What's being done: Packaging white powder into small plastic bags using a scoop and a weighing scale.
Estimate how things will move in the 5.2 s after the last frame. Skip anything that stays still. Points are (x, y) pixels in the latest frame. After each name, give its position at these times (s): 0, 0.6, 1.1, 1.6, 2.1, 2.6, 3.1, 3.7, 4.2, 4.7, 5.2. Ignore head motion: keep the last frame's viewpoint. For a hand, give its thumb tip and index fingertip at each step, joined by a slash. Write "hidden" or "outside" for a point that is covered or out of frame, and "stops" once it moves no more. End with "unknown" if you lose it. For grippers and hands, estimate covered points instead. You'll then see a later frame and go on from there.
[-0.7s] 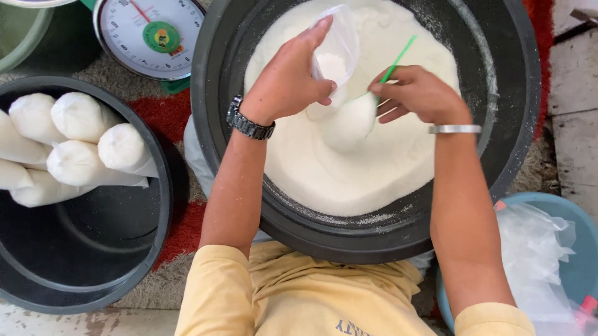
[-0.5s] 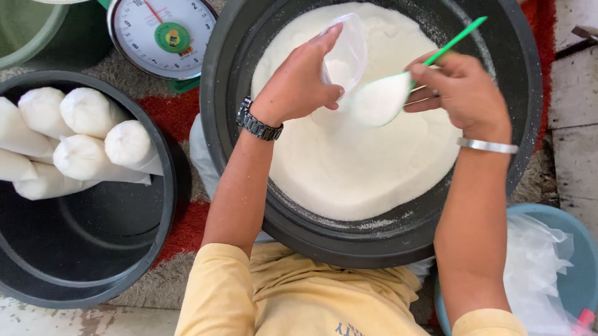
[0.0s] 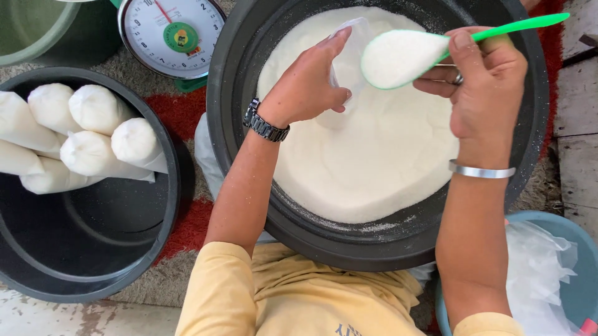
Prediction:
green plastic scoop: (435, 49) (410, 50) (408, 51) (409, 49) (407, 51) (404, 52) stops
right hand: (460, 38)/(454, 35) (417, 44)/(417, 39) (417, 45)/(416, 41) (415, 45)/(419, 38) (411, 47)/(415, 39) (410, 48)/(416, 41) (410, 50)/(415, 42) (412, 48)/(419, 39) (411, 50)/(418, 41) (410, 49)/(420, 39) (404, 52)/(414, 39)

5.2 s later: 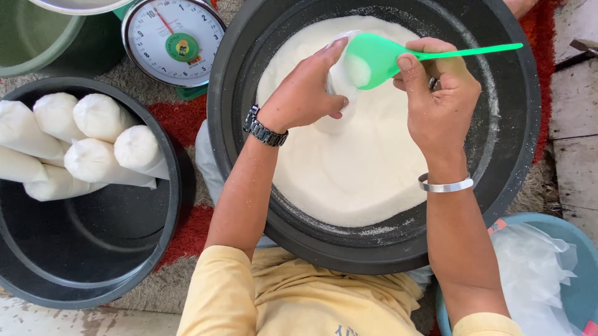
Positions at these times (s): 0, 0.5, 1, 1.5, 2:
green plastic scoop: (397, 56) (411, 54) (436, 59) (411, 87) (369, 120)
right hand: (399, 60)/(408, 47) (413, 56)/(422, 40) (443, 56)/(445, 49) (414, 85)/(412, 83) (366, 129)/(364, 130)

